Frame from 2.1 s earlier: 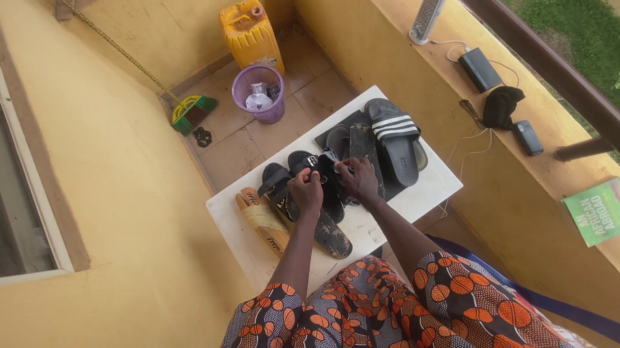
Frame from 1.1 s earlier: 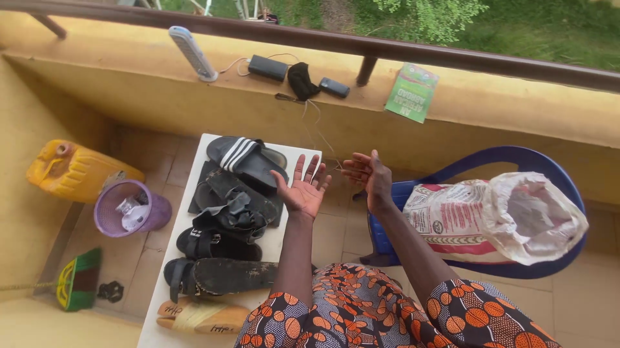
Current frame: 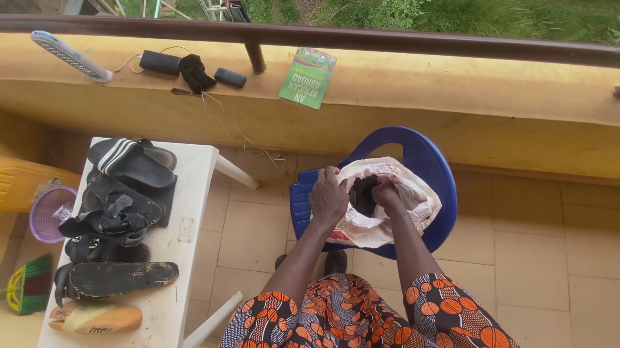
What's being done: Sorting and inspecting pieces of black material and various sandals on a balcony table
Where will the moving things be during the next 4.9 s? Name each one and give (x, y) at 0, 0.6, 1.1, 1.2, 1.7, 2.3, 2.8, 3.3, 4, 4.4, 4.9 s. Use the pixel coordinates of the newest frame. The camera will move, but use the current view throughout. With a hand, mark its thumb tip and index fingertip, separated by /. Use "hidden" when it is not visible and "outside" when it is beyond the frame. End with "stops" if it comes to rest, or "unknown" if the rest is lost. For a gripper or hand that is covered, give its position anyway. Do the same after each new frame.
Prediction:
white woven sack with red print: (380, 203) (377, 207) (365, 215) (364, 213) (359, 218) (299, 230) stops
stiff L-shaped black sheet: (363, 195) (354, 202) (351, 211) (350, 208) (360, 216) (346, 197) (203, 176) (157, 220) (101, 256) (75, 262) (90, 244)
left hand: (346, 181)/(339, 175) (342, 178)/(334, 171) (335, 181)/(329, 177) (332, 180)/(327, 179) (335, 185)/(328, 180) (305, 173)/(310, 153) (181, 192)/(198, 189) (140, 257)/(146, 266) (53, 293)/(87, 297) (21, 287)/(34, 282) (51, 284)/(78, 290)
right hand: (375, 188)/(378, 180) (365, 191)/(370, 192) (354, 202)/(361, 205) (357, 204)/(362, 208) (387, 205)/(386, 214) (394, 182)/(386, 186) (251, 167)/(268, 158) (146, 195)/(174, 187) (105, 201)/(143, 210) (77, 219)/(125, 223) (87, 184)/(118, 184)

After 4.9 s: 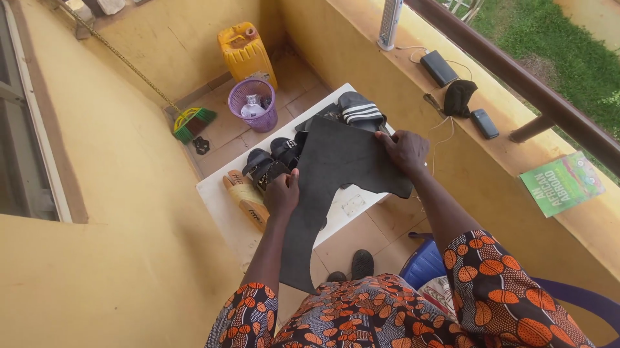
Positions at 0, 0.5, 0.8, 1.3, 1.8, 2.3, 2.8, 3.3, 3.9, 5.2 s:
stiff L-shaped black sheet: (331, 164) (326, 149) (328, 150) (325, 122) (287, 128) (266, 147) (274, 178) (277, 186) (286, 184) (322, 160)
left hand: (296, 169)/(296, 184) (296, 154)/(302, 175) (301, 147)/(304, 169) (291, 168)/(303, 185) (291, 168)/(302, 172) (235, 153)/(240, 169) (240, 174)/(253, 178) (236, 175)/(244, 190) (229, 183)/(239, 194) (257, 169)/(260, 185)
right hand: (380, 130)/(389, 144) (379, 144)/(392, 163) (379, 142)/(391, 159) (380, 121)/(393, 102) (328, 164)/(334, 175) (353, 149)/(363, 145) (348, 149)/(347, 155) (366, 134)/(365, 137) (368, 120)/(376, 120) (341, 148)/(349, 157)

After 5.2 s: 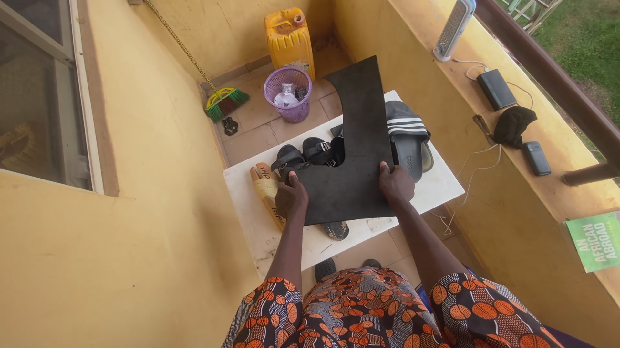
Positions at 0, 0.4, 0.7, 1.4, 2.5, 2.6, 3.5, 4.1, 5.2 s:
white woven sack with red print: (455, 330) (455, 330) (455, 330) (455, 330) (455, 330) (455, 330) (455, 330) (455, 330) outside
stiff L-shaped black sheet: (358, 174) (352, 177) (354, 171) (339, 173) (334, 168) stops
left hand: (290, 173)/(290, 188) (306, 158)/(305, 166) (301, 170)/(295, 183) (294, 194)/(277, 195) (262, 189)/(274, 177) (261, 185)/(276, 172) (361, 170)/(371, 168) (593, 301)/(593, 318) outside
right hand: (380, 164)/(387, 174) (372, 162)/(373, 180) (384, 151)/(384, 170) (371, 179)/(376, 170) (389, 159)/(382, 148) (390, 155)/(378, 146) (448, 194)/(438, 189) outside outside

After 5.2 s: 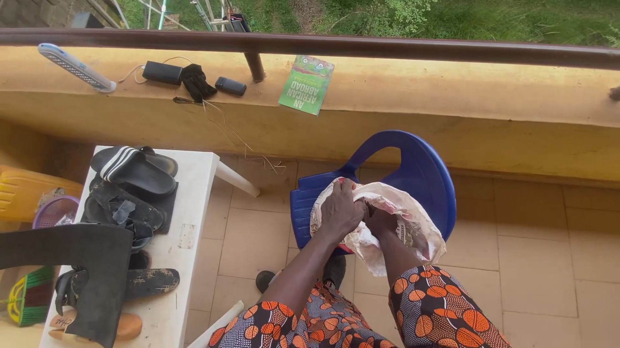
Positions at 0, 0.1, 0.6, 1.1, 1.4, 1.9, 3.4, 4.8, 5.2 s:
white woven sack with red print: (380, 222) (378, 223) (381, 223) (373, 243) (392, 248) (392, 248) (392, 248) (413, 229) (400, 222)
black slide sandal with white stripes: hidden hidden (372, 202) (374, 218) (366, 221) (369, 183) (360, 181) (364, 202) (366, 206)
soft black leather piece: hidden hidden hidden hidden hidden hidden (393, 235) (402, 233) (384, 226)
left hand: (358, 202)/(355, 191) (361, 201)/(357, 187) (366, 191)/(353, 192) (381, 192)/(377, 208) (359, 217)/(363, 217) (355, 167)/(352, 150) (342, 181)/(349, 172) (357, 192)/(360, 197) (358, 192)/(364, 198)
right hand: (358, 210)/(367, 213) (357, 203)/(362, 210) (374, 210)/(379, 200) (362, 227)/(361, 212) (396, 202)/(421, 187) (365, 183)/(418, 150) (389, 184)/(380, 178) (387, 194)/(377, 202) (377, 218)/(382, 208)

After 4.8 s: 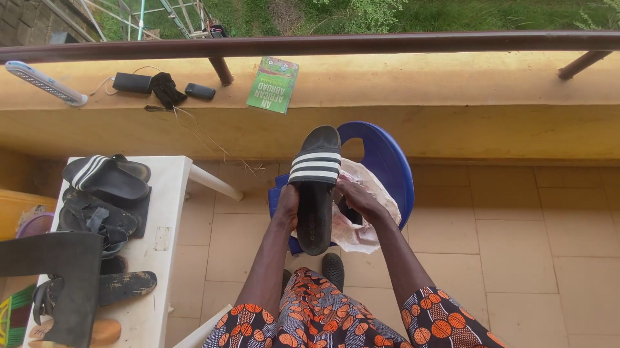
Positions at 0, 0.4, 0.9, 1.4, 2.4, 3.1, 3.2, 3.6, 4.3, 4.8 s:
white woven sack with red print: (360, 208) (363, 208) (361, 207) (337, 214) stops
black slide sandal with white stripes: (316, 187) (323, 178) (315, 171) (282, 183) (238, 200) (95, 313) outside outside outside outside
soft black leather piece: (351, 213) (348, 213) (345, 211) (338, 181) (295, 181) (241, 210) (230, 216) (163, 249) (5, 305) outside
left hand: (307, 177)/(313, 183) (307, 177)/(314, 183) (298, 176)/(304, 178) (294, 176)/(289, 173) (299, 178)/(291, 175) (237, 210)/(229, 207) (217, 219)/(211, 215) (141, 251)/(153, 253) outside/(18, 330) (39, 331)/outside
right hand: (332, 176)/(328, 186) (340, 205)/(346, 196) (325, 204)/(335, 201) (338, 143)/(336, 148) (313, 151)/(318, 121) (253, 206)/(252, 196) (241, 208)/(245, 198) (161, 246)/(153, 232) outside outside

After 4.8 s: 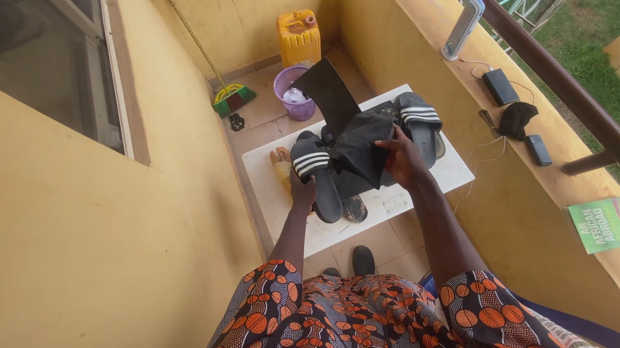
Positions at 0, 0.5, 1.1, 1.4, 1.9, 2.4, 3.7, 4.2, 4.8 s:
black slide sandal with white stripes: (316, 177) (324, 159) (351, 135) (383, 127) stops
soft black leather piece: (363, 147) (350, 141) (356, 147) (353, 153) (349, 150) (356, 154) (376, 113) (367, 141) (365, 143)
left hand: (312, 173)/(290, 166) (301, 174)/(291, 163) (320, 137)/(329, 149) (333, 145)/(326, 151) (320, 138)/(317, 138) (326, 142)/(321, 142) (335, 132)/(333, 130) (344, 173)/(326, 165) (284, 157)/(306, 151)
right hand: (375, 143)/(379, 119) (353, 137)/(349, 113) (352, 141)/(348, 127) (364, 147)/(354, 133) (382, 149)/(382, 150) (393, 144)/(393, 144) (425, 89)/(417, 79) (399, 165)/(388, 152) (410, 133)/(395, 130)

